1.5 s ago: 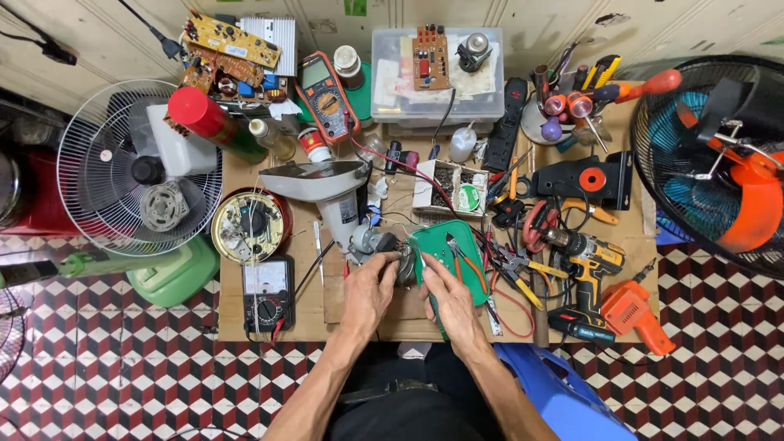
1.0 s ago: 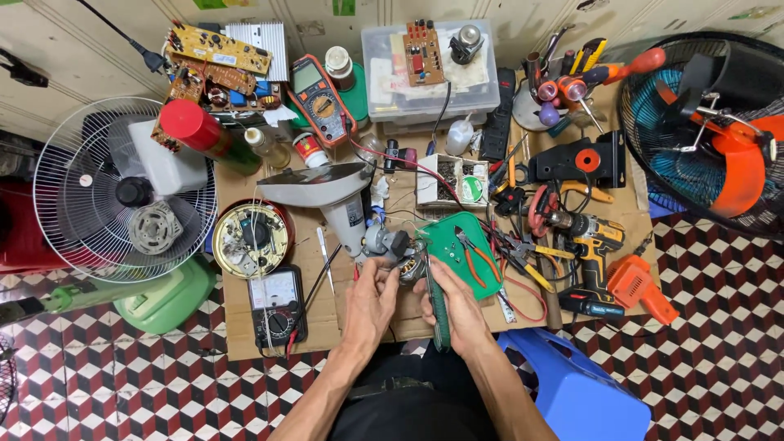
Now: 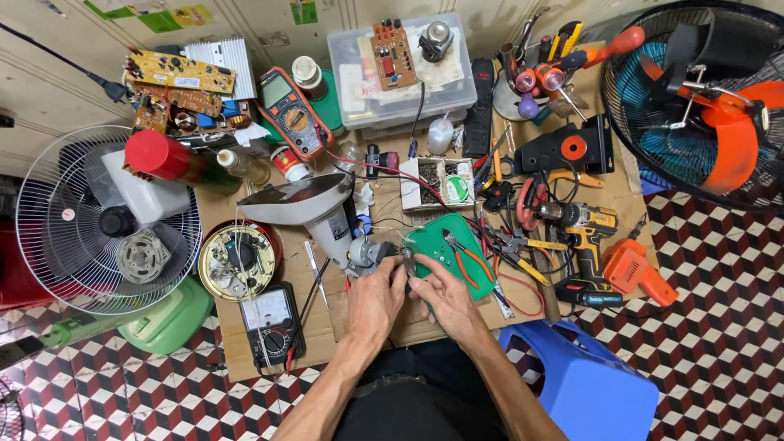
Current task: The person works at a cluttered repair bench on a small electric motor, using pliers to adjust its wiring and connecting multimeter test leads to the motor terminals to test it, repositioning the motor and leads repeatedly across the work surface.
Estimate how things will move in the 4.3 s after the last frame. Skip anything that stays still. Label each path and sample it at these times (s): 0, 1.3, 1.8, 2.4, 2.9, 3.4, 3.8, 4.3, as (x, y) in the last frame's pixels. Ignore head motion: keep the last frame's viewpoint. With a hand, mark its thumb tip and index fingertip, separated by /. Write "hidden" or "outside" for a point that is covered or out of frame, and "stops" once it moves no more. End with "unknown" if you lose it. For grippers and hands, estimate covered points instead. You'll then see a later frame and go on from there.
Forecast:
green utility knife: (423, 292) (415, 280) (440, 310) (436, 303) (398, 313) (392, 306) (392, 307) hidden
left hand: (404, 268)/(400, 260) (397, 286)/(399, 280) (408, 282)/(414, 273) (399, 269)/(404, 266) (398, 285)/(393, 277) stops
right hand: (414, 284)/(416, 260) (414, 290)/(416, 263) (440, 275)/(437, 254) (434, 271)/(426, 250) (410, 293)/(392, 281) stops

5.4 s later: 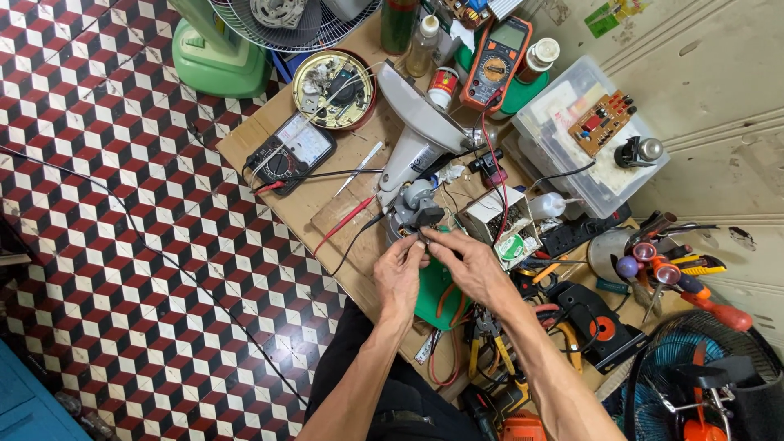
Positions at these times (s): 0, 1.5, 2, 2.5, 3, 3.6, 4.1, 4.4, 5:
green utility knife: hidden (502, 315) (506, 331) (510, 346) stops
small fan motor on gray stand: (416, 213) (434, 219) (422, 220) (429, 209) stops
orange digital multimeter: (496, 65) (496, 65) (496, 65) (496, 65) (503, 64) (509, 62) (513, 55) (513, 53) (506, 70)
left hand: (420, 244)/(420, 237) (418, 251)/(419, 245) (399, 201)/(401, 200) (470, 92)/(469, 89) (484, 78)/(463, 71) (488, 76)/(480, 91) (487, 71)/(480, 81) (487, 73)/(476, 82) (486, 81)/(473, 90)
right hand: (437, 248)/(429, 228) (498, 330)/(519, 304) (513, 266)/(544, 249) (528, 166)/(534, 158) (524, 54)/(531, 44) (510, 52)/(518, 56) (516, 54)/(519, 60) (515, 53)/(522, 58) (547, 71)/(544, 73)

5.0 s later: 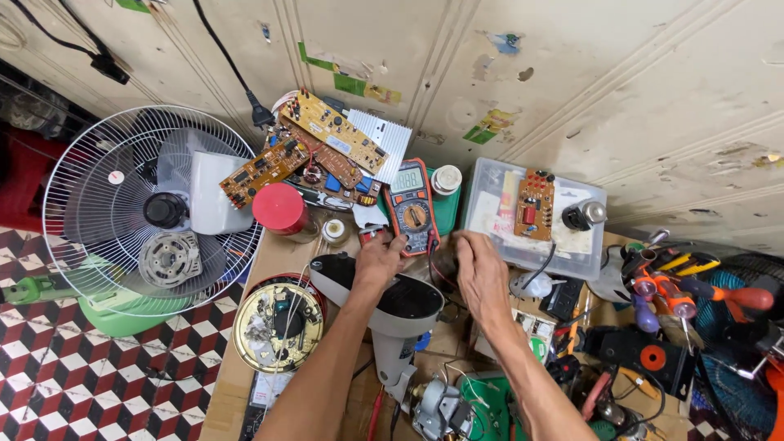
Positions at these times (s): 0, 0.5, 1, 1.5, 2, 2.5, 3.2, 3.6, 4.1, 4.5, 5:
red multimeter test lead: hidden (467, 304) (501, 329) (556, 374) (578, 421) (667, 439) outside outside outside outside outside
black multimeter test lead: hidden hidden hidden (562, 403) (586, 440) outside outside outside outside outside outside
left hand: (403, 237)/(396, 242) (433, 313)/(433, 310) (518, 372)/(513, 374) (540, 352)/(546, 364) (536, 371)/(549, 376) outside (720, 360)/(757, 367) (616, 267)/(648, 276) outside outside outside
right hand: (461, 242)/(457, 236) (492, 336)/(488, 319) (522, 347)/(514, 320) (563, 439)/(564, 423) outside (716, 425)/(682, 419) outside outside outside outside outside

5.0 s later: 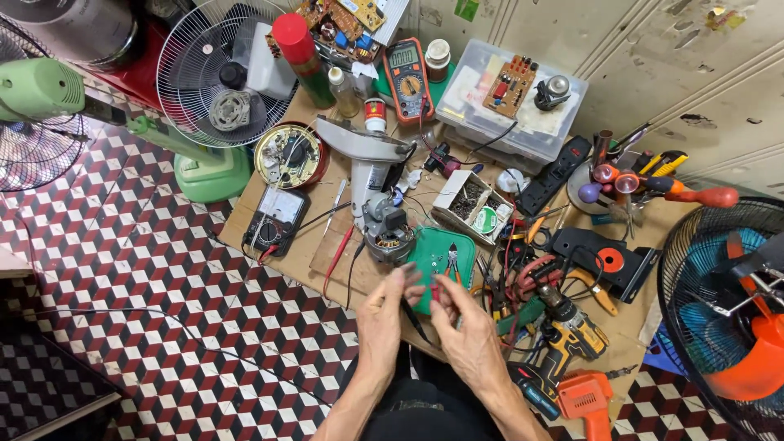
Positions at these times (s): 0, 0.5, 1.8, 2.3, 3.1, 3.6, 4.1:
red multimeter test lead: (436, 292) (412, 239) (429, 227) (445, 227) (539, 244) (533, 264) (532, 267)
black multimeter test lead: (414, 316) (375, 256) (375, 266) (368, 241) (360, 226) (394, 206) (394, 220)
left hand: (405, 277)/(419, 270) (378, 243)/(385, 246) (384, 238)/(392, 240) (388, 235)/(390, 239) (379, 216)/(373, 224) (389, 201)/(403, 177) (392, 220)/(410, 203)
right hand: (430, 309)/(434, 283) (404, 242)/(405, 238) (417, 237)/(416, 234) (430, 230)/(429, 231) (523, 250)/(558, 237) (489, 286)/(487, 285) (514, 313)/(520, 306)

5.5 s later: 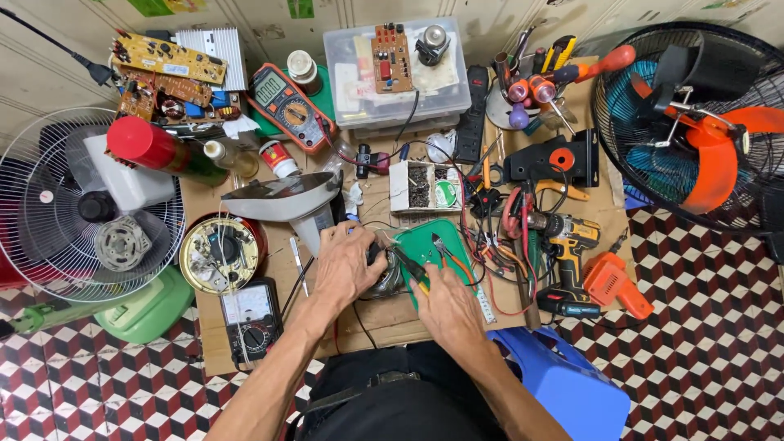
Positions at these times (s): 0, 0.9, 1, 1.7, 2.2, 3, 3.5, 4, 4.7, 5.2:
black multimeter test lead: (352, 232) (468, 278) (468, 277) (467, 275) (358, 246) (362, 247) (458, 270) (460, 270) stops
left hand: (384, 257)/(376, 245) (384, 255)/(376, 240) (384, 253)/(376, 240) (384, 254)/(376, 238) (379, 238)/(380, 233) (379, 239)/(376, 229) (383, 261)/(373, 240) (385, 257)/(377, 240) stops
right hand: (414, 283)/(428, 266) (400, 284)/(423, 279) (402, 284)/(423, 282) (403, 283)/(422, 280) (410, 275)/(430, 247) (408, 288)/(414, 286) (401, 284)/(408, 300) (398, 284)/(409, 303) (400, 280)/(403, 298) (392, 286)/(414, 280)

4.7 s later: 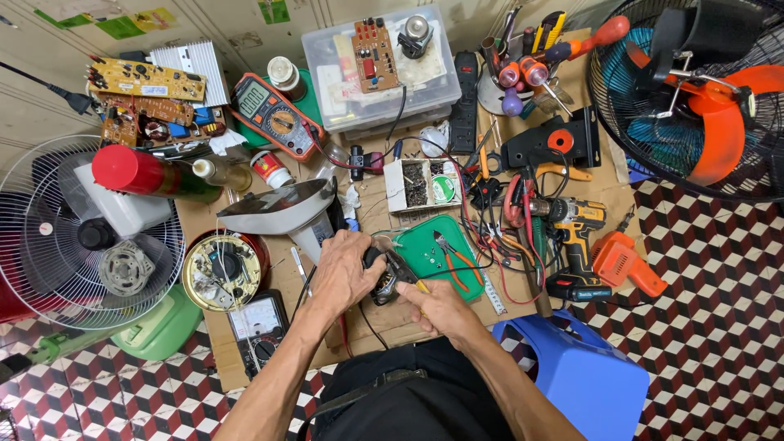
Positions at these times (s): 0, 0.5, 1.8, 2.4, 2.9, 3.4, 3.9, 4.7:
yellow-handled pliers: (414, 281) (403, 283) (409, 280) (410, 281) (408, 282) (406, 286) (489, 236) (552, 212)
black multimeter test lead: (459, 269) (460, 265) (456, 262) (455, 265) (455, 266) (455, 265) (439, 272) (362, 318)
left hand: (382, 262)/(373, 250) (380, 259)/(370, 250) (379, 259)/(372, 246) (378, 260)/(374, 251) (380, 261)/(375, 251) (380, 261)/(372, 251) (376, 265)/(371, 257) (337, 295)/(335, 274)
right hand: (400, 286)/(404, 304) (392, 294)/(414, 285) (396, 285)/(402, 303) (396, 285)/(398, 300) (394, 285)/(409, 305) (393, 288)/(412, 286) (477, 233)/(492, 239) (535, 215)/(563, 205)

